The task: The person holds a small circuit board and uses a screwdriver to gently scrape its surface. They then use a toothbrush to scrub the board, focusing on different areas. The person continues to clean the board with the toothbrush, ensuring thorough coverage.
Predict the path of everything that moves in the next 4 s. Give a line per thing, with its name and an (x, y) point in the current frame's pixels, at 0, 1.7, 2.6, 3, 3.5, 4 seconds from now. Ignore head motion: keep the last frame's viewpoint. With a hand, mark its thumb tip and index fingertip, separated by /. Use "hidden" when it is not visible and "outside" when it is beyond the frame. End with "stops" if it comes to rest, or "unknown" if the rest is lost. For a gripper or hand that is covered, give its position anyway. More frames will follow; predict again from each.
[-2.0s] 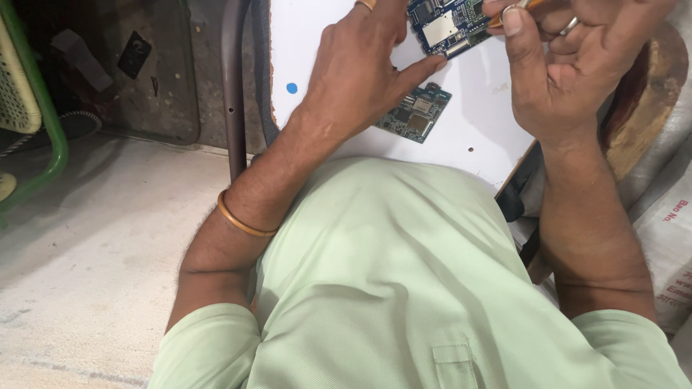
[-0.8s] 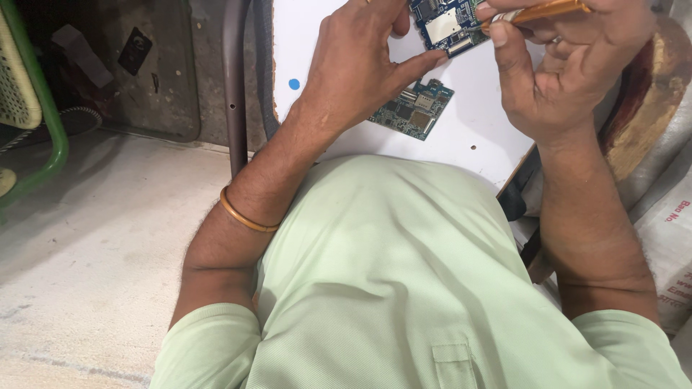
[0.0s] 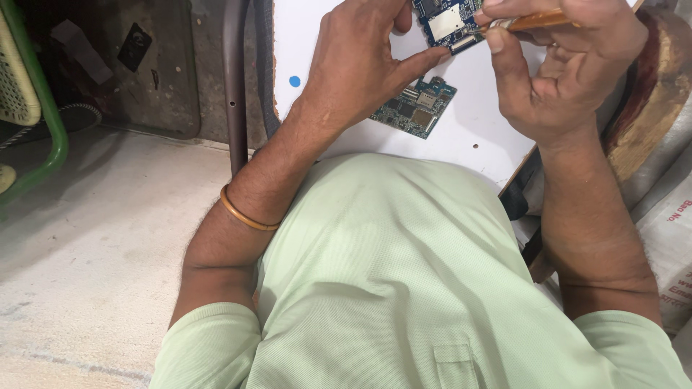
blue circuit board with white card slot: (448, 6) (488, 17) outside outside outside outside
orange screwdriver: (526, 22) (520, 9) outside outside (466, 51) (466, 51)
left hand: (445, 56)/(409, 22) (461, 34)/(452, 36) (447, 62)/outside (439, 39)/outside (437, 37)/outside (419, 14)/outside
right hand: (494, 25)/outside outside outside (504, 13)/outside (511, 31)/(530, 18) (534, 10)/(530, 30)

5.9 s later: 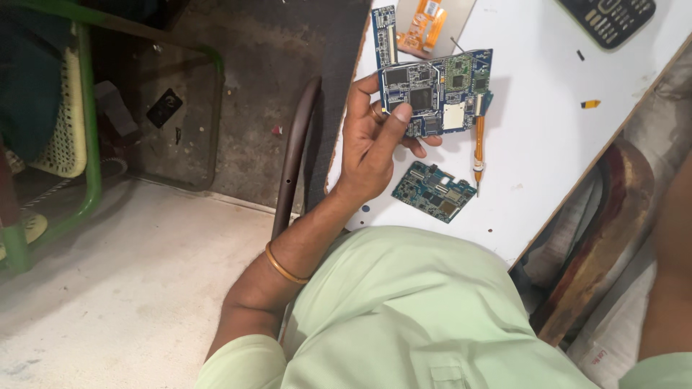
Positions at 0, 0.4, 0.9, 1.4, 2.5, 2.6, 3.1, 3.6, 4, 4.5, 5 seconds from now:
blue circuit board with white card slot: (435, 93) (444, 103) (442, 105) (444, 118) (402, 95) (411, 97) (394, 87) (459, 95) (456, 103) (450, 108) (457, 105)
blue and pink toothbrush: hidden (489, 140) (505, 134) (514, 147) (668, 90) (667, 84) (660, 88) (550, 139) (522, 146) (538, 144) (533, 141)
left hand: (401, 108)/(397, 77) (412, 117)/(398, 70) (409, 117)/(399, 68) (412, 121)/(413, 76) (377, 99)/(377, 79) (383, 99)/(383, 81) (370, 92)/(367, 71) (426, 99)/(428, 61) (430, 100)/(434, 67) (428, 102)/(433, 65) (434, 103)/(439, 67)
right hand: outside (513, 156)/(508, 133) (521, 148)/(516, 134) (516, 153)/(516, 145) (666, 89)/(676, 71) (662, 85)/(679, 62) (655, 91)/(673, 65) (554, 140)/(568, 123) (530, 150)/(533, 139) stops

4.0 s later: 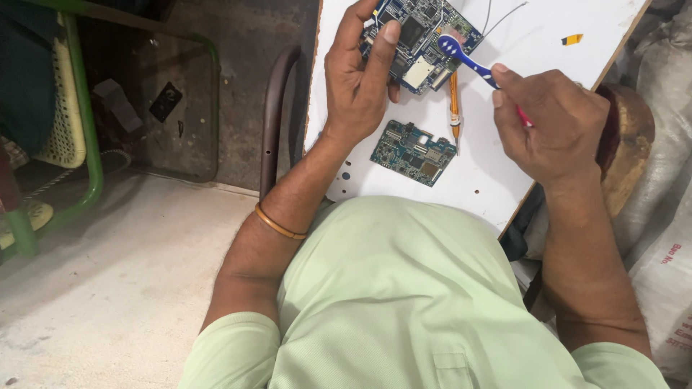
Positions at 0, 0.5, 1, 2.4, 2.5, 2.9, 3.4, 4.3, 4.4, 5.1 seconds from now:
blue and pink toothbrush: (493, 80) (510, 77) (504, 73) (511, 80) (511, 82) (511, 81) (518, 74) (520, 74) (535, 69) (497, 72)
right hand: (503, 86)/(502, 70) (511, 86)/(508, 71) (507, 86)/(504, 67) (514, 86)/(517, 67) (514, 87)/(517, 68) (516, 89)/(516, 66) (523, 83)/(523, 59) (525, 83)/(530, 67) (533, 79)/(536, 62) (504, 83)/(503, 68)

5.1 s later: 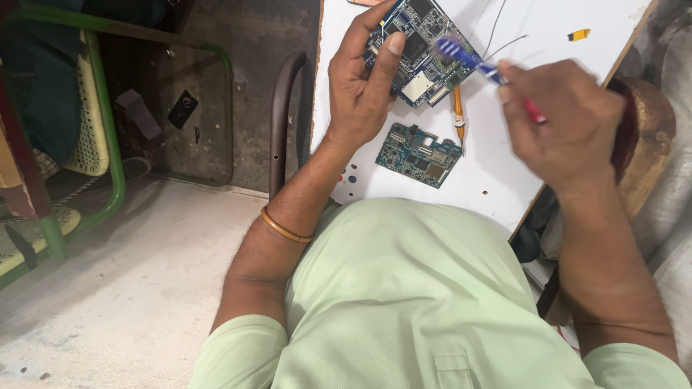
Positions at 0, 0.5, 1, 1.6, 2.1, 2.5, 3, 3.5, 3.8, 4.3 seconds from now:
blue circuit board with white card slot: (424, 52) (428, 56) (436, 66) (418, 50) (421, 53) (433, 63) (416, 39) (426, 45) (438, 52) (425, 40)
blue and pink toothbrush: (496, 77) (495, 73) (481, 75) (509, 88) (520, 87) (490, 74) (489, 80) (503, 71) (508, 63) (486, 81)
left hand: (396, 44)/(400, 13) (402, 47)/(407, 16) (417, 55)/(421, 21) (391, 43)/(396, 11) (394, 44)/(398, 14) (407, 54)/(415, 16) (381, 39)/(382, 6) (417, 69)/(402, 9) (428, 79)/(430, 24) (412, 61)/(412, 15)
right hand: (505, 87)/(502, 72) (504, 83)/(503, 65) (486, 84)/(486, 59) (516, 97)/(515, 78) (525, 98)/(523, 78) (503, 85)/(500, 65) (499, 92)/(495, 71) (510, 83)/(511, 59) (514, 75)/(516, 49) (491, 88)/(492, 66)

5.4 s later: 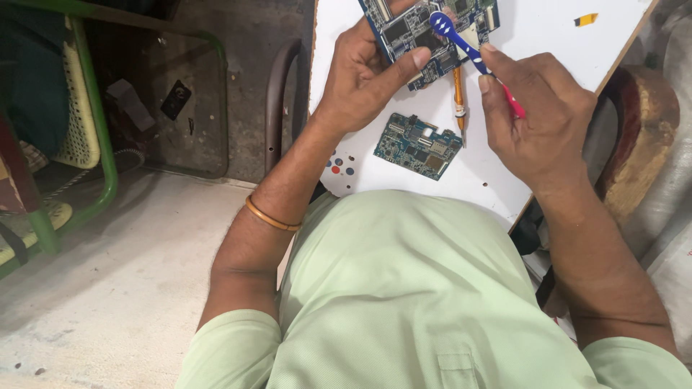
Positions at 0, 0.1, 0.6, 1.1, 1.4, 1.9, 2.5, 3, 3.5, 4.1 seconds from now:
blue circuit board with white card slot: (435, 35) (437, 34) (414, 16) (439, 41) (431, 31) (443, 41) (440, 34) (443, 35) (424, 12) (423, 15)
blue and pink toothbrush: (481, 66) (480, 66) (512, 62) (523, 50) (502, 56) (484, 58) (495, 51) (499, 51) (472, 74) (622, 18)
left hand: (423, 57)/(425, 4) (427, 61)/(429, 9) (403, 42)/(402, 4) (423, 64)/(425, 15) (413, 58)/(413, 6) (431, 66)/(431, 12) (432, 60)/(430, 5) (412, 43)/(432, 6) (379, 15)/(411, 13) (374, 13)/(410, 11)
right hand: (489, 78)/(489, 54) (488, 76)/(489, 52) (514, 74)/(516, 48) (529, 63)/(531, 36) (507, 70)/(508, 45) (489, 70)/(488, 43) (497, 67)/(497, 44) (504, 61)/(505, 33) (473, 87)/(472, 68) (608, 55)/(624, 15)

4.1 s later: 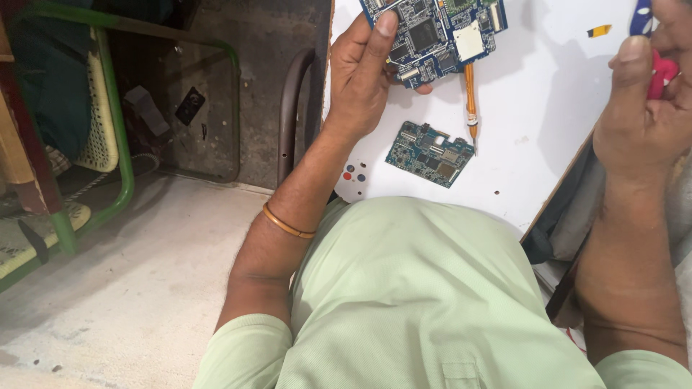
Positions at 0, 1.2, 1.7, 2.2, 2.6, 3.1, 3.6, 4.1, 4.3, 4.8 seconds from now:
blue circuit board with white card slot: (436, 26) (440, 29) (441, 33) (443, 41) (452, 61) (444, 58) (434, 42) (425, 21) (425, 24) (416, 22)
blue and pink toothbrush: (641, 26) (617, 36) (604, 38) (582, 48) (516, 70) (514, 63) (498, 66) (485, 78) (457, 103) (515, 81)
left hand: (386, 24)/(423, 22) (414, 43)/(421, 3) (428, 54)/outside (428, 54)/(430, 8) (434, 68)/(441, 35) (427, 60)/(434, 29) (418, 50)/(425, 26) (407, 37)/(412, 22) (407, 34)/(410, 18) (396, 26)/(396, 19)
right hand: (627, 63)/(643, 23) (605, 79)/(621, 40) (594, 66)/(613, 33) (573, 73)/(590, 38) (526, 82)/(525, 65) (514, 71)/(520, 53) (506, 80)/(509, 61) (491, 94)/(492, 96) (482, 106)/(481, 105) (520, 90)/(519, 72)

